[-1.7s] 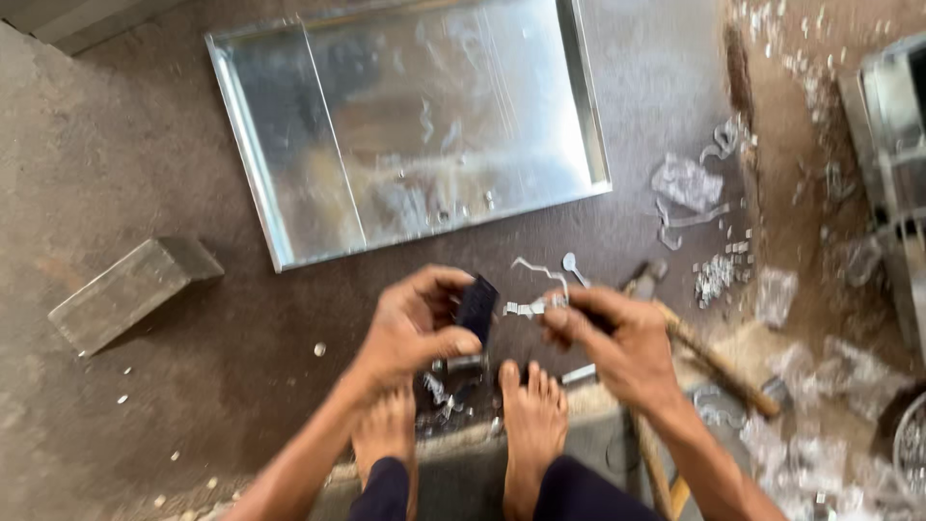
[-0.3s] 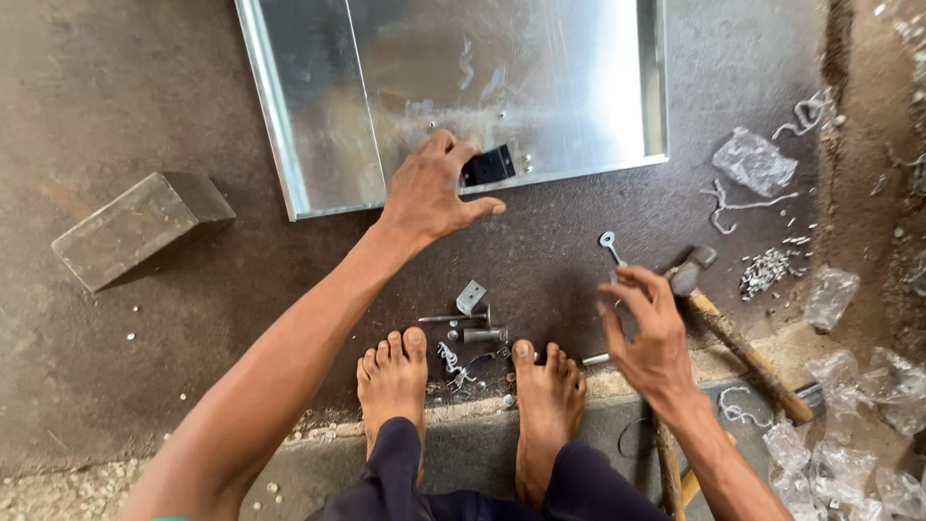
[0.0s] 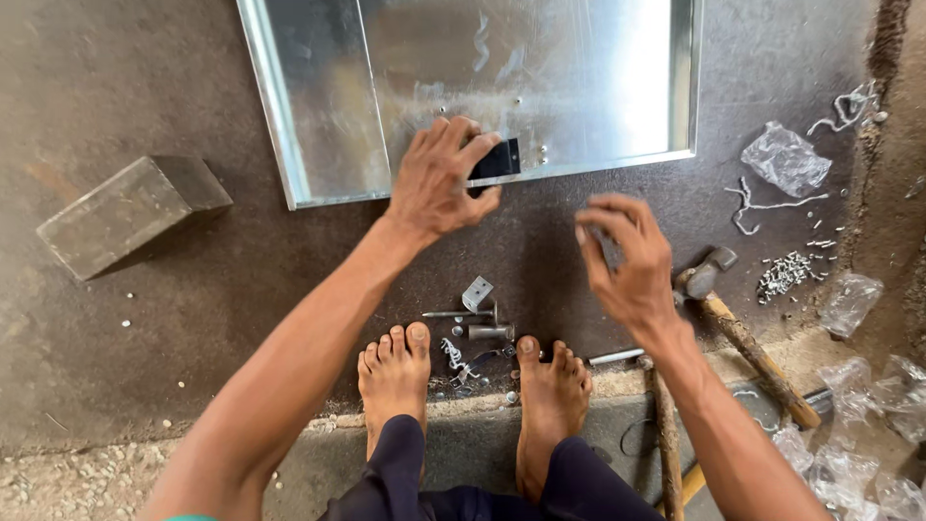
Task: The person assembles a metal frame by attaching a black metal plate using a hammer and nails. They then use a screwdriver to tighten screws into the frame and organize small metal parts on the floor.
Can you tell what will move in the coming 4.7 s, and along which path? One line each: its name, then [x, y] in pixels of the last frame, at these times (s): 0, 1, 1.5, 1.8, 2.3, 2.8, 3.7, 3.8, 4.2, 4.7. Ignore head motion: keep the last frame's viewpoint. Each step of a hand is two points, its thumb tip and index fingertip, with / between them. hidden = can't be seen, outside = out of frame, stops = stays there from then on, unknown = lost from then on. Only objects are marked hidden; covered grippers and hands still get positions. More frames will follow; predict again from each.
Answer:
shiny sheet metal door panel: [470, 65] [471, 39] outside outside [472, 99] [484, 108] [481, 115] [481, 116] [479, 121] [475, 127]
black rectangular lock plate: [495, 159] [501, 151] [505, 174] [508, 187] [511, 207] [518, 195] [518, 181] stops
left hand: [495, 199]/[493, 142] [516, 205]/[512, 134] [430, 353]/[437, 306] [421, 348]/[428, 300] [519, 249]/[514, 198] [518, 244]/[519, 180] [516, 219]/[531, 158] [517, 219]/[529, 160] [515, 218]/[526, 162] [512, 222]/[523, 165]
right hand: [582, 235]/[585, 222] [561, 169]/[565, 139] unknown

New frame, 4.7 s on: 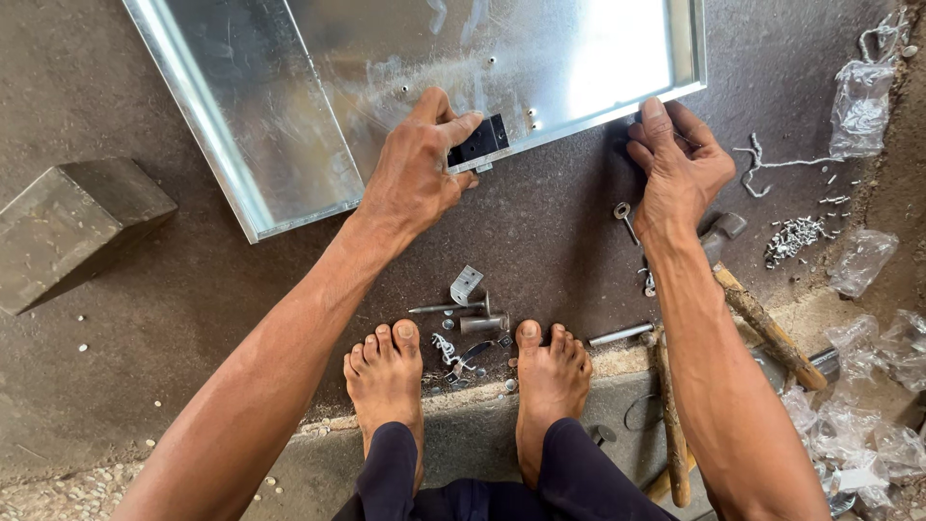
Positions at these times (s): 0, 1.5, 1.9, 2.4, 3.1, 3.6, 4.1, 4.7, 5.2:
black rectangular lock plate: [479, 139] [422, 154] [427, 143] [433, 144] [436, 143] [448, 164] [475, 222] stops
small hammer with wooden handle: [673, 412] [572, 204] [569, 196] [559, 194] [557, 198] [660, 256] [614, 293] stops
large ball-peen hammer with wooden handle: [762, 318] [762, 318] [762, 318] [762, 318] [762, 318] [762, 318] [740, 338] [645, 305] [595, 261]
thick steel cylinder punch: [485, 324] [485, 324] [485, 324] [485, 324] [485, 324] [485, 324] [502, 249] [530, 126] [526, 150]
left hand: [476, 183]/[486, 119] [460, 135]/[463, 133] [464, 132]/[457, 128] [466, 129]/[458, 124] [467, 128]/[460, 129] [476, 146]/[473, 121] [487, 357]/[493, 338] [504, 152]/[530, 125] [483, 156]/[522, 135]
right hand: [649, 108]/[666, 104] [580, 287]/[583, 284] [566, 266]/[564, 272] [560, 254]/[572, 272] [573, 248]/[584, 270] [638, 321]/[638, 323] [739, 366]/[778, 354] [648, 378]/[631, 381] [610, 314]/[604, 320]

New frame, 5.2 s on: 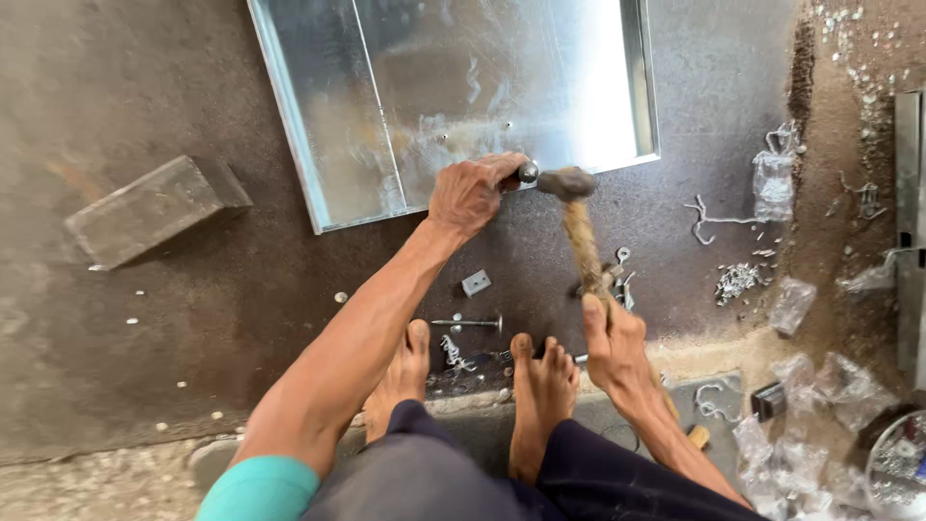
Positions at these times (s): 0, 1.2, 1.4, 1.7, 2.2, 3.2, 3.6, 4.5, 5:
shiny sheet metal door panel: [460, 87] [471, 115] [477, 123] [463, 130] [458, 139] [462, 150] stops
black rectangular lock plate: [509, 179] [490, 178] [487, 151] [480, 169] stops
large ball-peen hammer with wooden handle: [586, 253] [627, 299] [627, 299] [627, 299] [627, 299] [643, 329] [646, 318] [570, 231] [568, 277]
thick steel cylinder punch: [525, 172] [483, 379] [483, 379] [483, 379] [483, 379] [453, 246] [438, 182] [463, 156] [424, 152]
left hand: [489, 178]/[520, 162] [467, 214]/[476, 167] [458, 202]/[473, 142] [453, 202]/[470, 155] [449, 204]/[467, 156] [489, 398]/[496, 382] [447, 189]/[460, 167] [454, 165]/[462, 144] [427, 157]/[417, 149]
right hand: [600, 300]/[594, 312] [556, 244]/[553, 232] [470, 206]/[476, 191] [562, 171]/[576, 171] [558, 166]/[574, 164] [626, 365]/[666, 343] [651, 382]/[655, 367] [576, 288]/[576, 296] [591, 320]/[610, 321]

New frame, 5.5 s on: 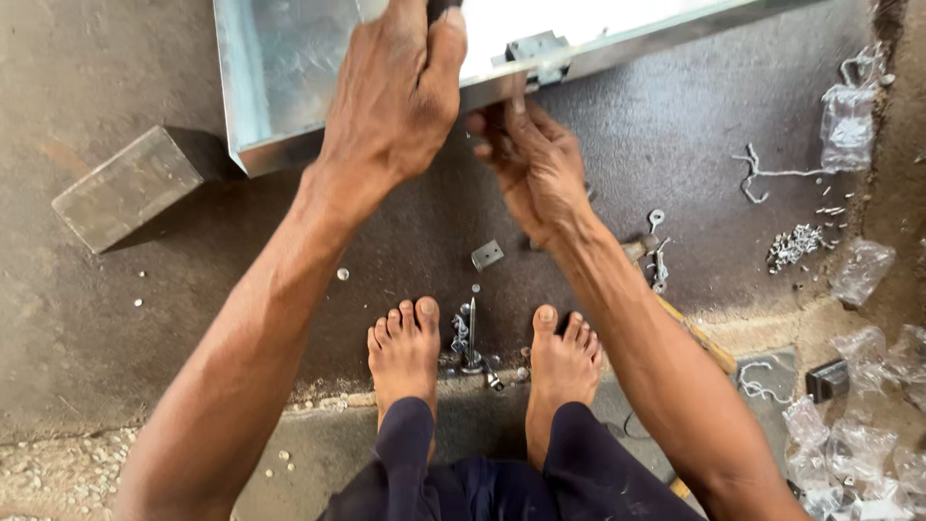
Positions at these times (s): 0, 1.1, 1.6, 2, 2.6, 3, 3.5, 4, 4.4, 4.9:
shiny sheet metal door panel: [506, 36] [512, 15] [471, 24] [454, 53] [481, 59] [463, 84] [469, 91] [462, 91] [473, 61] [473, 61]
black rectangular lock plate: [532, 48] [532, 48] [532, 48] [532, 48] [490, 85] [482, 130] [489, 129] [481, 132] [490, 142] [490, 142]
large ball-peen hammer with wooden handle: [687, 330] [687, 330] [687, 330] [687, 330] [687, 330] [687, 330] [687, 330] [687, 330] [687, 330] [613, 287]
thick steel cylinder punch: [441, 7] outside [422, 60] [416, 113] [440, 32] [447, 99] [462, 100] [455, 105] [445, 175] [446, 320]
left hand: [447, 19]/[438, 13] [446, 4]/[442, 16] [432, 66]/[421, 41] [442, 155]/[414, 119] [458, 124]/[447, 32] [462, 153]/[454, 98] [465, 158]/[453, 108] [461, 162]/[450, 112] [457, 196]/[434, 183] [555, 366]/[570, 350]
right hand: [516, 116]/[502, 107] [505, 89]/[495, 93] [487, 185]/[493, 170] [515, 209]/[517, 193] [467, 153]/[480, 140] [634, 118]/[632, 127] [628, 113]/[633, 118] [621, 115]/[630, 119] [625, 226]/[637, 213] [640, 324]/[656, 305]

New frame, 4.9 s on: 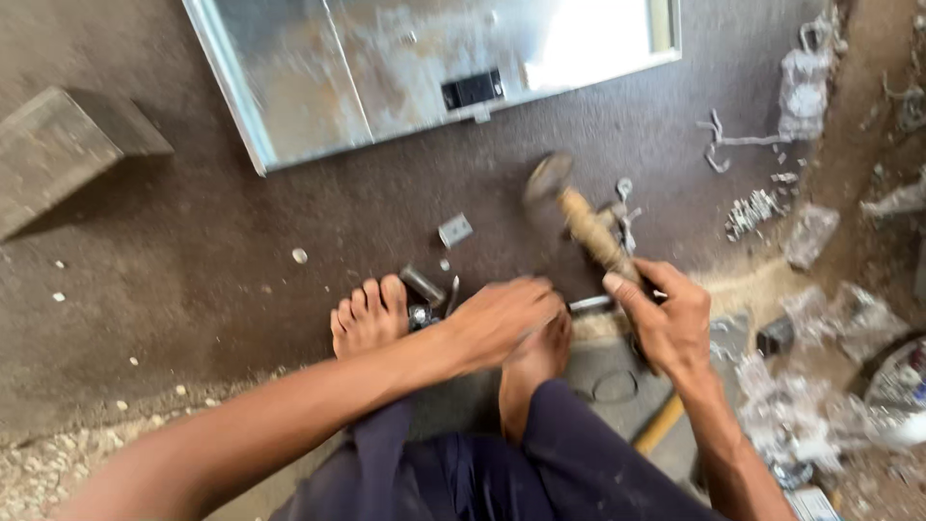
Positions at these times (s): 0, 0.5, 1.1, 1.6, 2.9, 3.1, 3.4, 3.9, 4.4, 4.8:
large ball-peen hammer with wooden handle: [596, 239] [684, 203] [632, 198] [579, 112] [563, 201] [603, 111] [508, 125] [528, 167] [552, 140] [521, 172]
thick steel cylinder punch: [422, 285] [422, 285] [422, 285] [422, 285] [463, 102] [461, 106] [467, 105] [470, 110] [471, 114] [459, 101]
thin silver rod punch: [587, 304] [548, 235] [472, 83] [473, 94] [534, 299] stops
left hand: [533, 329]/[548, 313] [535, 285]/[534, 269] [451, 91]/[466, 85] [450, 90]/[466, 89] [437, 102]/[457, 87] [433, 104]/[460, 86] [434, 108]/[457, 91] [437, 107]/[463, 84] [444, 112]/[459, 92] [429, 108]/[451, 84]
right hand: [616, 285]/[630, 268] [668, 268]/[656, 258] [631, 281]/[623, 252] [583, 233]/[583, 201] [607, 288]/[593, 286] [617, 257]/[596, 264] [596, 226]/[591, 250] [602, 235]/[605, 252] [614, 234]/[602, 249] [570, 251]/[580, 254]

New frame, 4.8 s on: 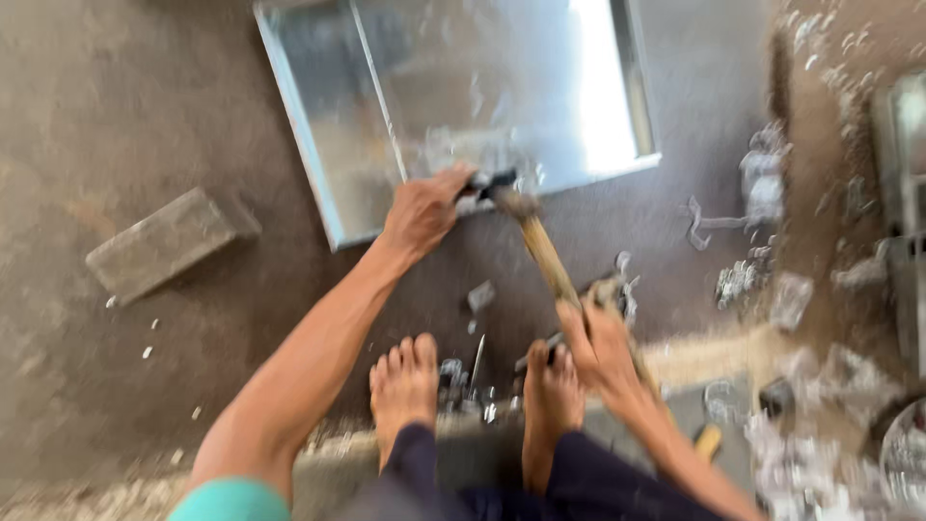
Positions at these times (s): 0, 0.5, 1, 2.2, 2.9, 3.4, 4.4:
shiny sheet metal door panel: [456, 98] [497, 125] [588, 136] [670, 154] [680, 172] [716, 204] [711, 189]
small silver key: [622, 263] [622, 263] hidden [645, 194] [644, 214] [653, 221] hidden
large ball-peen hammer with wooden handle: [547, 260] [781, 347] [829, 390] stops
thick steel cylinder punch: [475, 184] [602, 330] [602, 330] [602, 330] hidden hidden hidden
left hand: [452, 192]/[471, 173] [509, 238]/[499, 197] [570, 91]/[534, 57] [625, 187]/[627, 138] [707, 178]/[612, 201] [713, 180]/[652, 215] [752, 187]/[677, 180]
right hand: [576, 316]/[584, 318] [686, 337]/[694, 322] [711, 303]/[694, 306] [683, 191]/[659, 187] [670, 223]/[642, 218] [723, 238]/[670, 272] [710, 239]/[685, 288]

